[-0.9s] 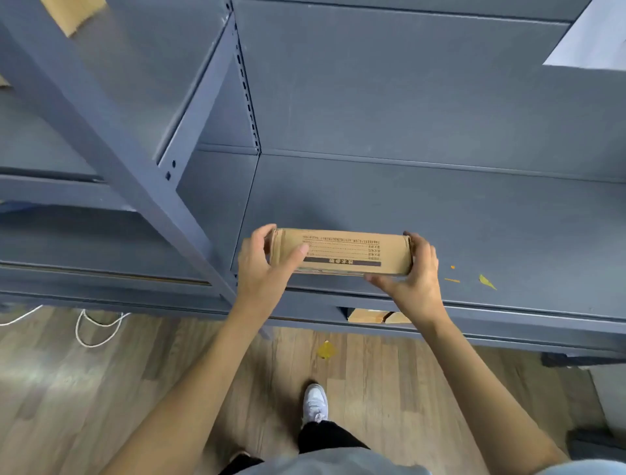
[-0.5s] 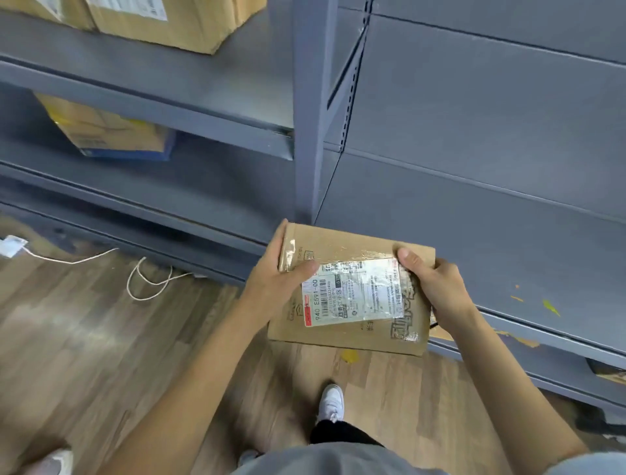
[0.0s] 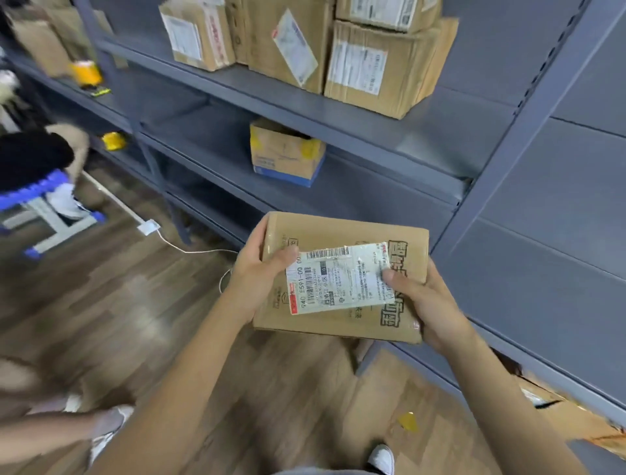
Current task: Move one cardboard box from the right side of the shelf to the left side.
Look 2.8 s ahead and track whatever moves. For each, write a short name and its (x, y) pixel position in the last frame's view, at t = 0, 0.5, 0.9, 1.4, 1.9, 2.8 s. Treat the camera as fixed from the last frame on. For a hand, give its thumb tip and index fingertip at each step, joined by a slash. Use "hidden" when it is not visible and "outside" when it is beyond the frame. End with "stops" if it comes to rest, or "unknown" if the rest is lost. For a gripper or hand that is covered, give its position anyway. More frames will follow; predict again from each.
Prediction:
flat cardboard box with white label and black lettering: (342, 277) (283, 132) (281, 53) (280, 51) (277, 51) (285, 58)
left hand: (296, 248)/(286, 214) (224, 151)/(214, 115) (203, 87)/(186, 58) (169, 35)/(143, 12) (189, 46)/(179, 27) (198, 46)/(194, 31)
right hand: (376, 274)/(384, 251) (309, 129)/(333, 99) (290, 41)/(340, 19) (289, 59)/(324, 37) (278, 61)/(310, 44) (294, 72)/(316, 49)

